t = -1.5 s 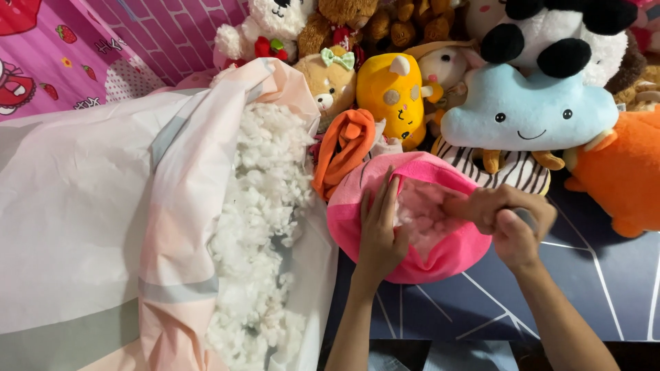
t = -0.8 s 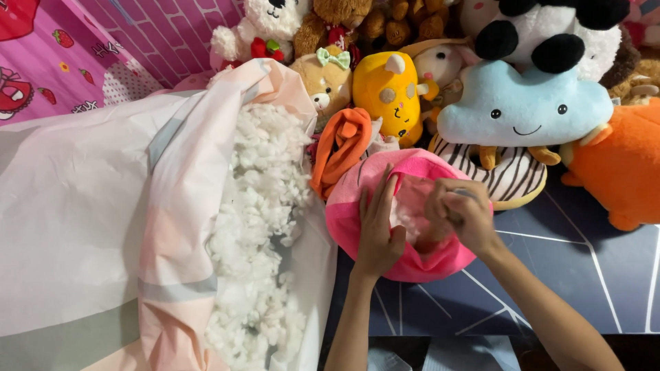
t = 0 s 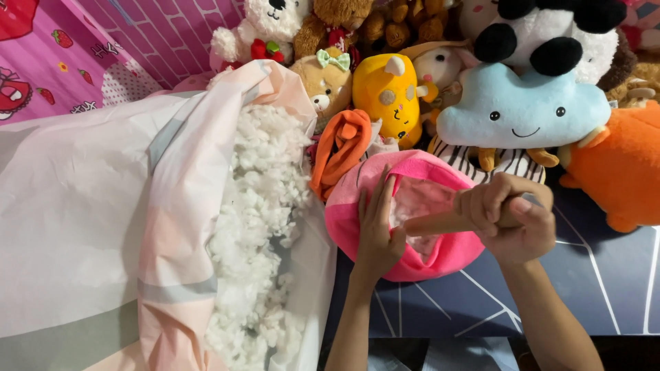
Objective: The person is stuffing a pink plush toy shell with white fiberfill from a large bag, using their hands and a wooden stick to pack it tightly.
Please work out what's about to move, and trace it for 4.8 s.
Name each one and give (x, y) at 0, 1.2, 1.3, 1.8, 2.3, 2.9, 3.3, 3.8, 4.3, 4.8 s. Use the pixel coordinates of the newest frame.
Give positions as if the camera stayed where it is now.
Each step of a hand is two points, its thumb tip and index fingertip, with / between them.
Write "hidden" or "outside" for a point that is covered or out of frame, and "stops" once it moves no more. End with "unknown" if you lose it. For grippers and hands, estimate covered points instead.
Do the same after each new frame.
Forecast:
wooden stick: (464, 218) (473, 216) (444, 211) (464, 216) (602, 171) (526, 162) (516, 165) (507, 173) (508, 174) (486, 182)
left hand: (398, 231)/(396, 176) (397, 232)/(396, 177) (399, 230)/(396, 177) (398, 232)/(396, 179) (396, 230)/(394, 179) (399, 222)/(394, 182) (383, 224)/(368, 188) (369, 239)/(350, 191) (363, 243)/(340, 193) (344, 268)/(298, 228)
right hand: (504, 202)/(484, 221) (517, 209)/(496, 223) (473, 201)/(460, 218) (490, 199)/(482, 213) outside (578, 151)/(584, 157) (568, 152)/(581, 150) (518, 157)/(524, 162) (515, 160)/(531, 157) (512, 170)/(528, 161)

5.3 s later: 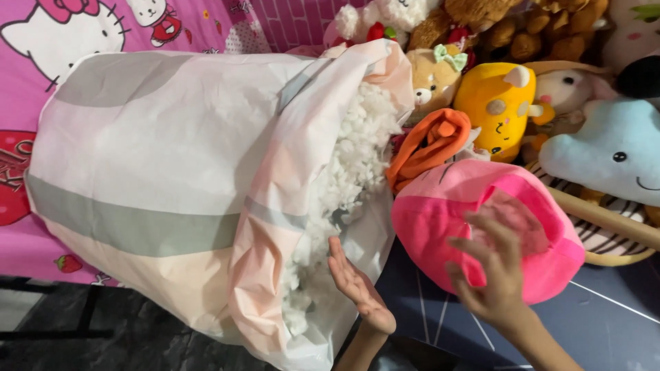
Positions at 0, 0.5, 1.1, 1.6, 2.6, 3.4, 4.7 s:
clump of white fiberfill: hidden hidden hidden hidden hidden (380, 182) (509, 233)
left hand: (358, 309)/(326, 260) (325, 339)/(288, 302) (327, 320)/(296, 283) (342, 282)/(317, 247) (355, 304)/(318, 270) (360, 300)/(320, 270) (462, 250)/(470, 222)
right hand: (455, 259)/(456, 238) (312, 287)/(303, 262) (324, 240)/(318, 240) (375, 232)/(365, 220) (350, 232)/(363, 195) (376, 198)/(367, 177) (518, 221)/(515, 196)

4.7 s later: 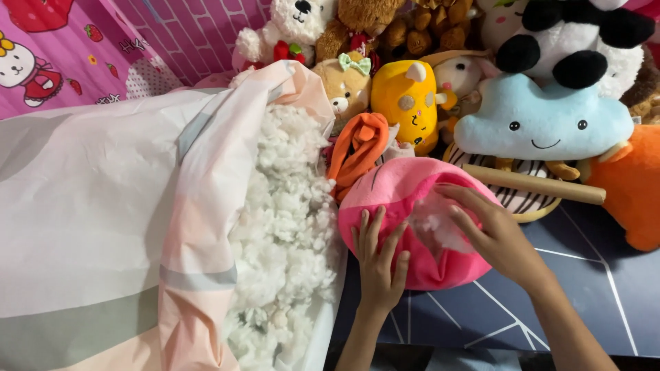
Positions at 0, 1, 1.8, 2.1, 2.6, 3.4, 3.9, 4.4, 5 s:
clump of white fiberfill: (440, 225) (434, 219) (428, 220) (428, 220) (428, 220) hidden hidden hidden hidden
clump of white fiberfill: hidden hidden hidden (292, 260) (343, 244) (448, 211) (441, 207) (455, 226) (455, 215)
left hand: (405, 251)/(406, 222) (393, 265)/(398, 224) (269, 334)/(245, 293) (321, 340)/(281, 308) (341, 319)/(308, 290) (433, 252)/(428, 218) (432, 246)/(432, 231) (421, 234)/(421, 210) (432, 220)/(435, 199)
right hand: (445, 212)/(438, 187) (447, 248)/(440, 233) (311, 271)/(284, 264) (323, 262)/(306, 259) (375, 248)/(358, 236) (466, 223)/(454, 196) (434, 227)/(442, 204) (475, 239)/(461, 222) (467, 204)/(474, 179)

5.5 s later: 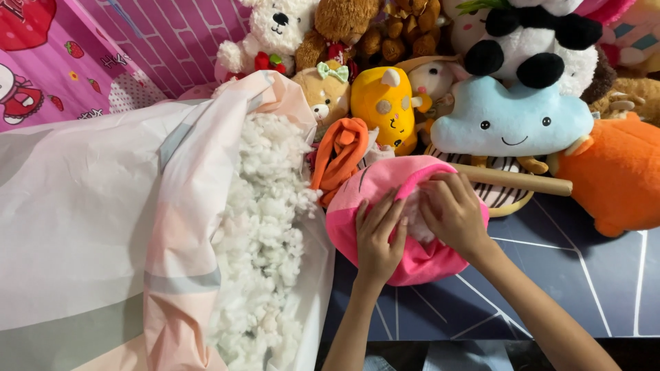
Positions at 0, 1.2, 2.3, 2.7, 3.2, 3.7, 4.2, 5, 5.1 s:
clump of white fiberfill: (417, 216) (399, 200) (425, 213) stops
left hand: (408, 220)/(405, 198) (386, 227)/(388, 197) (408, 227)/(401, 196) (406, 227)/(394, 196) (403, 226)/(393, 196) (409, 232)/(399, 198) (402, 228)/(393, 198) (425, 263)/(414, 253) (419, 260)/(414, 260)
right hand: (422, 194)/(421, 187) (386, 206)/(412, 159) (470, 198)/(450, 150) (434, 196)/(434, 144) (453, 187)/(440, 143) (419, 174)/(409, 132) (447, 215)/(447, 161) (451, 254)/(446, 232) (449, 254)/(441, 228)

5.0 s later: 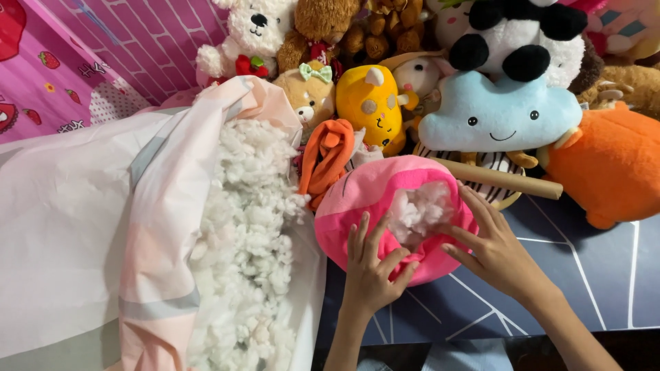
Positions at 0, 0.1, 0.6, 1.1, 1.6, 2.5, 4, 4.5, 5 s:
left hand: (419, 263)/(408, 253) (413, 260)/(408, 260) (414, 271)/(413, 262) (399, 272)/(383, 264) (404, 274)/(399, 265) (404, 280)/(398, 264) (281, 347)/(243, 327) (267, 357)/(229, 328) (316, 351)/(279, 329)
right hand: (445, 252)/(439, 230) (443, 253)/(434, 226) (455, 263)/(466, 249) (461, 256)/(456, 245) (447, 266)/(451, 257) (464, 263)/(477, 240) (350, 248)/(327, 232) (273, 284)/(253, 259) (304, 263)/(271, 252)

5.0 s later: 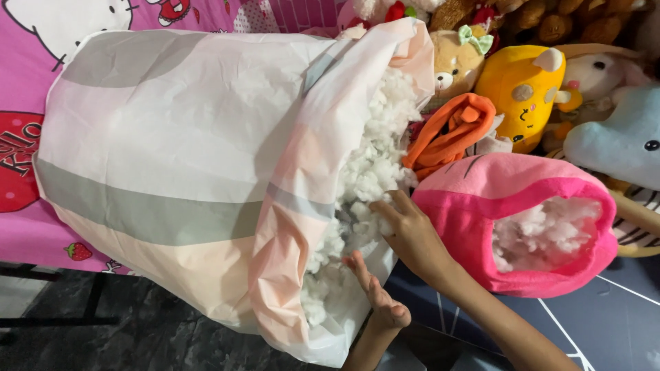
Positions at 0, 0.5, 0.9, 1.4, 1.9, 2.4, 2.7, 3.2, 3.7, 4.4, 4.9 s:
pink plush toy shell: (515, 225) (515, 225) (515, 225) (519, 222) (521, 220) (521, 216) (519, 217) (525, 219) (527, 215) (534, 216) (518, 215)
clump of white fiberfill: (369, 206) (503, 204) (558, 238) (580, 236) (526, 228) (547, 192) (543, 218) (547, 207) (551, 207) (557, 206) (545, 212)
left hand: (394, 311)/(369, 277) (416, 279)/(393, 240) (456, 266)/(441, 220) (509, 246)/(506, 235) (489, 233)/(498, 203) (497, 231)/(505, 200) (486, 228)/(498, 195) (488, 226)/(499, 197) (492, 229)/(497, 193) (488, 230)/(502, 186) (500, 227)/(509, 190)
right hand: (397, 228)/(372, 206) (505, 253)/(500, 206) (609, 290)/(580, 241) (586, 276)/(622, 197) (541, 242)/(520, 207) (502, 214)/(503, 191) (541, 245)/(549, 190) (485, 211)/(479, 203) (515, 241)/(511, 211) (514, 224)/(513, 193) (586, 204)/(598, 186)

